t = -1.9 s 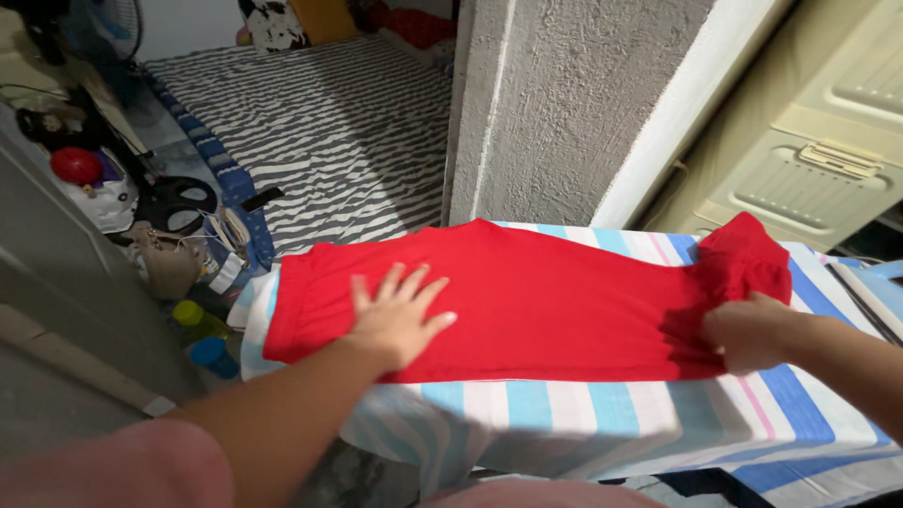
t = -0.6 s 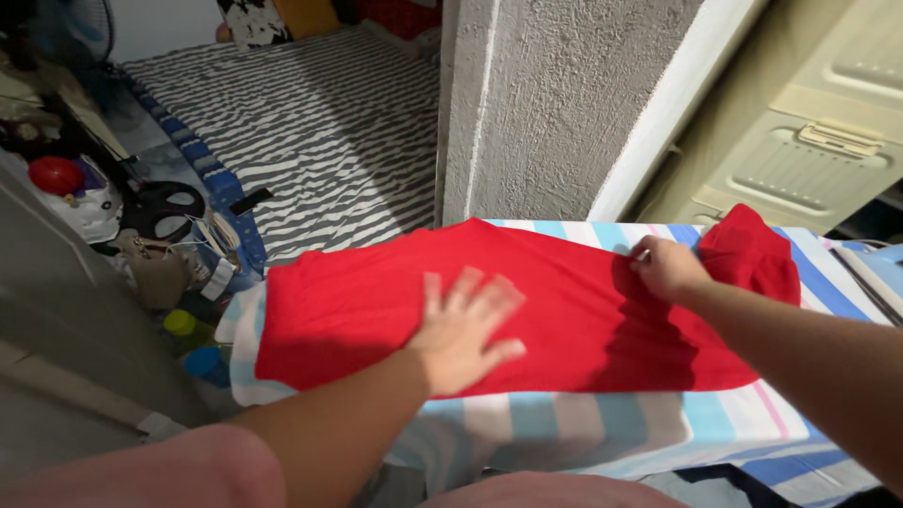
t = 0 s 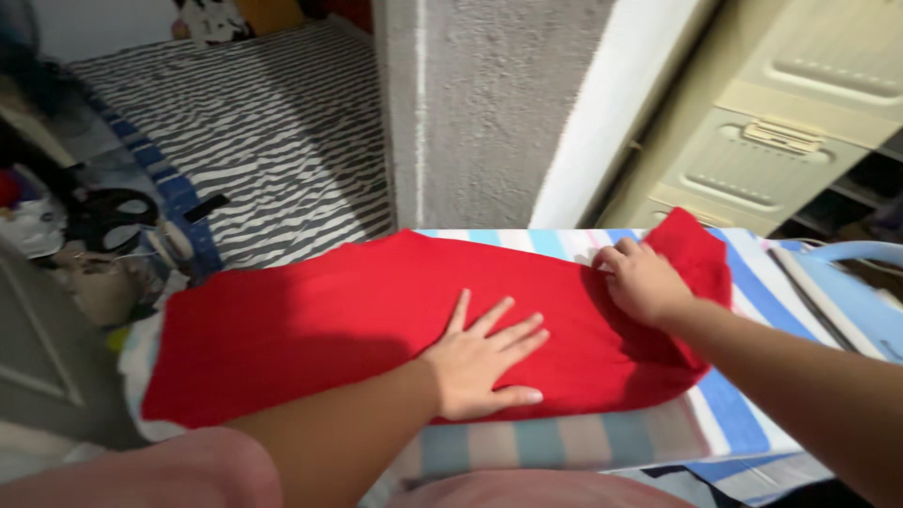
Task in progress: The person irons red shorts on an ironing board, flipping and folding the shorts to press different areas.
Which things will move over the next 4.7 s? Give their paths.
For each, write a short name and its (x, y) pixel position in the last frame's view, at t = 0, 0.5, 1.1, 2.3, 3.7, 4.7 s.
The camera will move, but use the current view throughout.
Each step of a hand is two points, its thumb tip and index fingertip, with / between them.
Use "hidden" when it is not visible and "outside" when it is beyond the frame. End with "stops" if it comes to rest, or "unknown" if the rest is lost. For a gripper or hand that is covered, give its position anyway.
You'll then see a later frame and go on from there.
red shorts: (430, 317) (416, 322) (455, 318) (525, 328) (522, 323) (538, 327)
light blue and white iron: (851, 303) (851, 303) (851, 303) (851, 303) (851, 303) (794, 203)
left hand: (534, 393)/(535, 324) (593, 353)/(585, 294) (587, 334)/(569, 276) (674, 365)/(661, 314) (727, 389)/(692, 308) (648, 337)/(609, 290)
right hand: (611, 274)/(598, 262) (692, 286)/(658, 250) (714, 293)/(701, 280) (862, 283)/(816, 256) (754, 325)/(733, 303) (818, 172)/(789, 116)

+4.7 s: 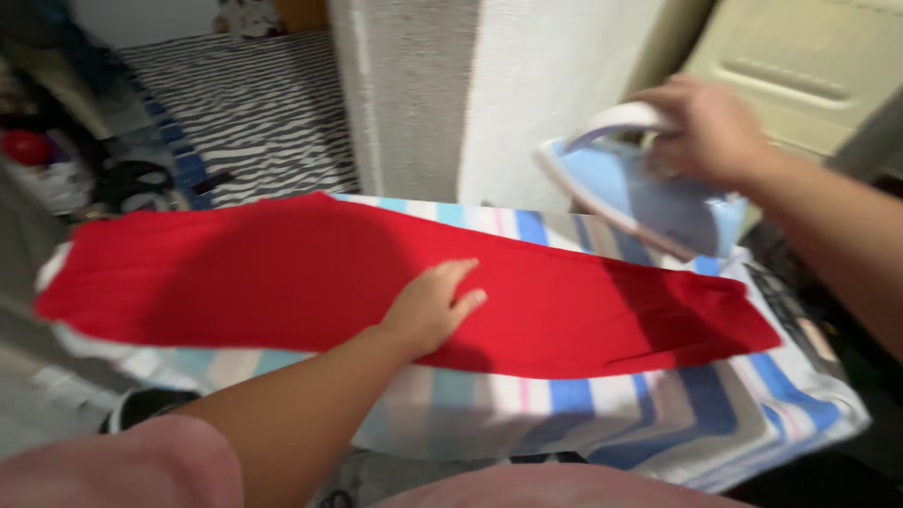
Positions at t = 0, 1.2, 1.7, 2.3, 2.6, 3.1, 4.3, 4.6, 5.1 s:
red shorts: (388, 282) (356, 303) (368, 310) (376, 309) (372, 312) (369, 314) (361, 316) (361, 312) (381, 314)
light blue and white iron: (642, 190) (277, 227) (191, 215) (152, 202) (50, 203) (68, 209) (81, 220) (11, 220) outside
left hand: (484, 302)/(471, 261) (201, 294)/(167, 257) (140, 242)/(110, 234) (165, 229)/(174, 239) (164, 236)/(163, 251) (162, 238)/(156, 251) (157, 236)/(144, 242) (156, 239)/(144, 243) (166, 237)/(153, 241)
right hand: (661, 161)/(636, 106) (338, 198)/(347, 167) (298, 205)/(302, 180) (260, 195)/(284, 177) (186, 207)/(212, 184) (214, 213)/(237, 188) (217, 218)/(244, 196) (175, 217)/(199, 197) (175, 229)/(201, 207)

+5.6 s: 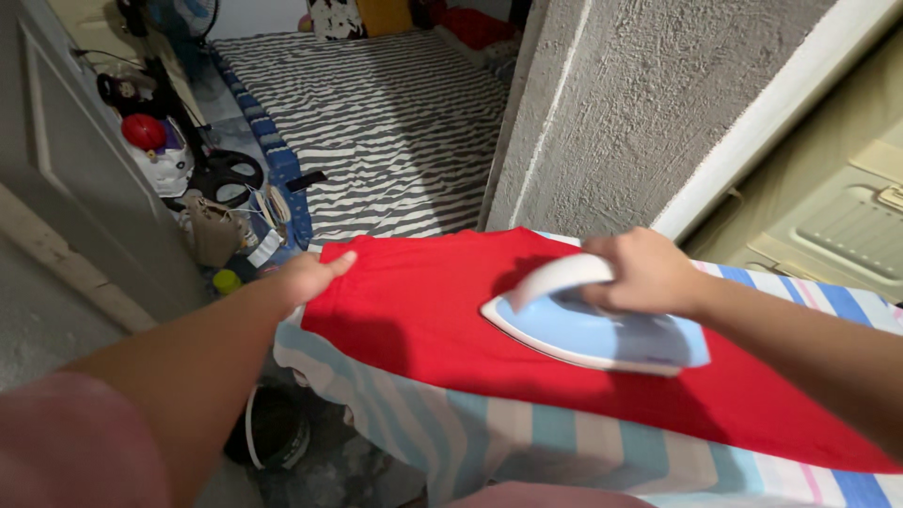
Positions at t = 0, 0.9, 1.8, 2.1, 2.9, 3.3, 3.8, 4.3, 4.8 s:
red shorts: (550, 367) (555, 353) (558, 338) (572, 354) (542, 361) (543, 356) (536, 343) (541, 362) (525, 342)
light blue and white iron: (595, 322) (532, 359) (516, 331) (457, 316) (449, 284) (488, 279) (582, 270) (538, 300) (638, 348)
left hand: (350, 257)/(326, 262) (352, 267)/(347, 271) (342, 246)/(325, 256) (347, 255)/(324, 254) (343, 253)/(319, 246) (342, 255)/(318, 249) (341, 253)/(323, 250) (343, 251)/(322, 244) (341, 249)/(316, 241)
right hand: (582, 296)/(582, 273) (517, 339)/(511, 309) (489, 303)/(511, 279) (424, 285)/(445, 260) (418, 253)/(441, 230) (461, 248)/(486, 231) (559, 236)/(577, 220) (509, 278)/(523, 258) (621, 324)/(627, 303)

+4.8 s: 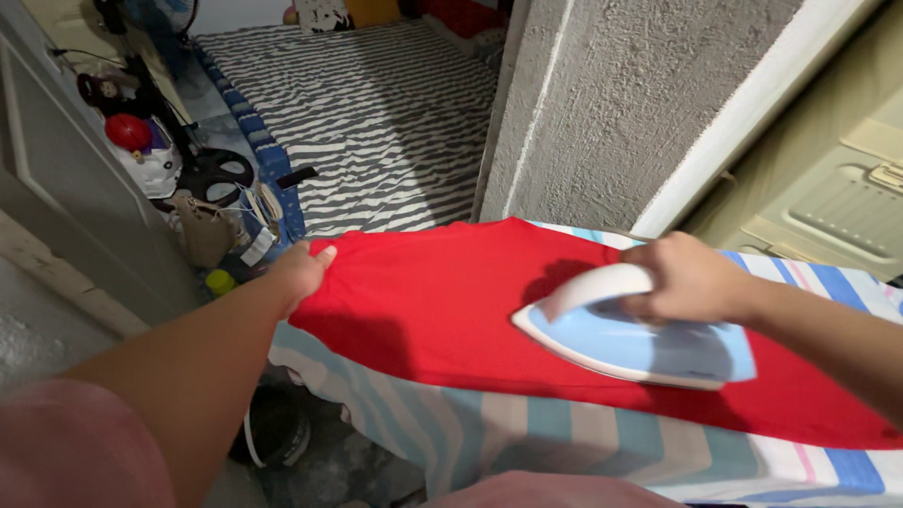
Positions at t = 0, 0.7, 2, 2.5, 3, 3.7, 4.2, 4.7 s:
red shorts: (522, 332) (588, 347) (540, 336) (547, 326) (613, 327) (564, 327) (583, 342) (583, 351)
light blue and white iron: (635, 334) (458, 331) (625, 302) (676, 306) (749, 324) (682, 378) (720, 350) (589, 270)
left hand: (332, 247)/(306, 240) (335, 251)/(311, 245) (335, 247)/(313, 252) (333, 259)/(293, 242) (586, 363)/(583, 330) (499, 344)/(475, 327) (545, 344)/(522, 320) (558, 368)/(545, 332)
right hand: (617, 311)/(622, 290) (427, 308)/(448, 278) (623, 274)/(616, 255) (670, 269)/(668, 252) (724, 273)/(740, 246) (650, 353)/(655, 318) (692, 310)/(699, 286) (565, 225)/(582, 204)

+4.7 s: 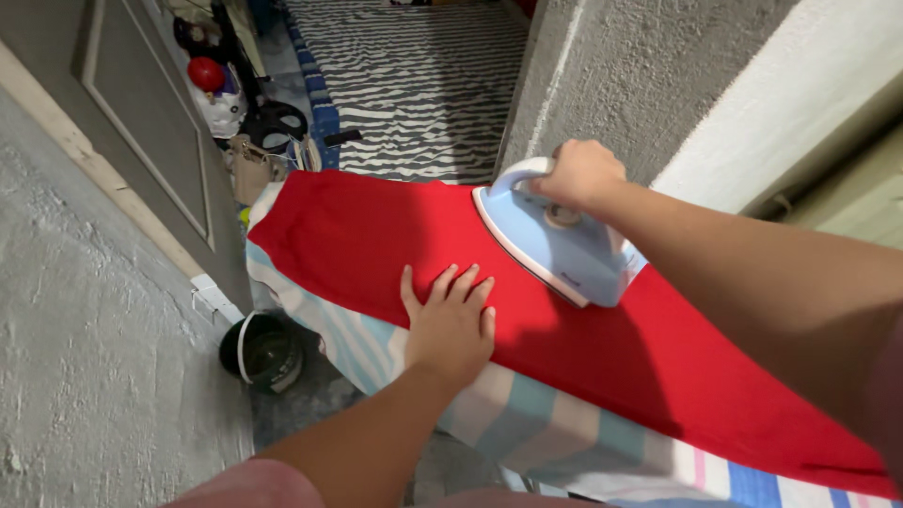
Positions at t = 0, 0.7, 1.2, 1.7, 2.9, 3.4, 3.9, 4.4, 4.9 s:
red shorts: (515, 303) (560, 306) (578, 308) (495, 272) (492, 312) (491, 322) (492, 300) (453, 264) (536, 292)
light blue and white iron: (550, 240) (728, 399) (774, 406) (581, 336) (405, 234) (439, 231) (530, 230) (549, 310) (692, 337)
left hand: (486, 312)/(486, 281) (491, 310)/(489, 280) (489, 303)/(485, 273) (411, 268)/(384, 245) (322, 196)/(303, 209) (331, 193)/(318, 202) (336, 198)/(324, 209) (394, 218)/(376, 181) (513, 301)/(510, 269)
right hand: (531, 190)/(557, 176) (723, 379)/(729, 355) (770, 383)/(759, 353) (562, 305)/(576, 285) (374, 200)/(399, 180) (412, 194)/(440, 181) (513, 187)/(534, 175) (544, 286)/(550, 262) (685, 303)/(689, 281)

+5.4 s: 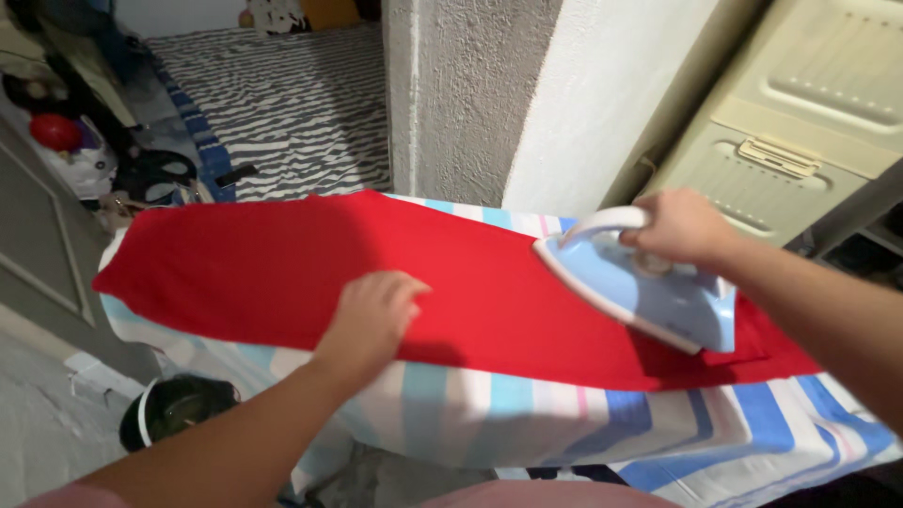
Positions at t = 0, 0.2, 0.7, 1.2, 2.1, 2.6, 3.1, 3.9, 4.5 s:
red shorts: (444, 282) (448, 277) (427, 276) (401, 286) (397, 268) (387, 266) (366, 262) (355, 249) (363, 251)
light blue and white iron: (642, 282) (652, 276) (624, 263) (620, 249) (643, 289) (592, 287) (539, 266) (485, 290) (524, 302)
left hand: (408, 304)/(416, 281) (478, 390)/(492, 372) (379, 298)/(395, 290) (390, 235)/(396, 216) (449, 359)/(458, 339) (445, 362)/(445, 335) (423, 302)/(409, 268) (394, 288)/(374, 255) (401, 289)/(383, 256)
right hand: (624, 243)/(630, 226) (644, 232)/(648, 215) (616, 217)/(625, 203) (616, 207)/(626, 181) (631, 251)/(638, 231) (573, 250)/(573, 228) (518, 223)/(536, 208) (452, 267)/(472, 250) (501, 278)/(512, 260)

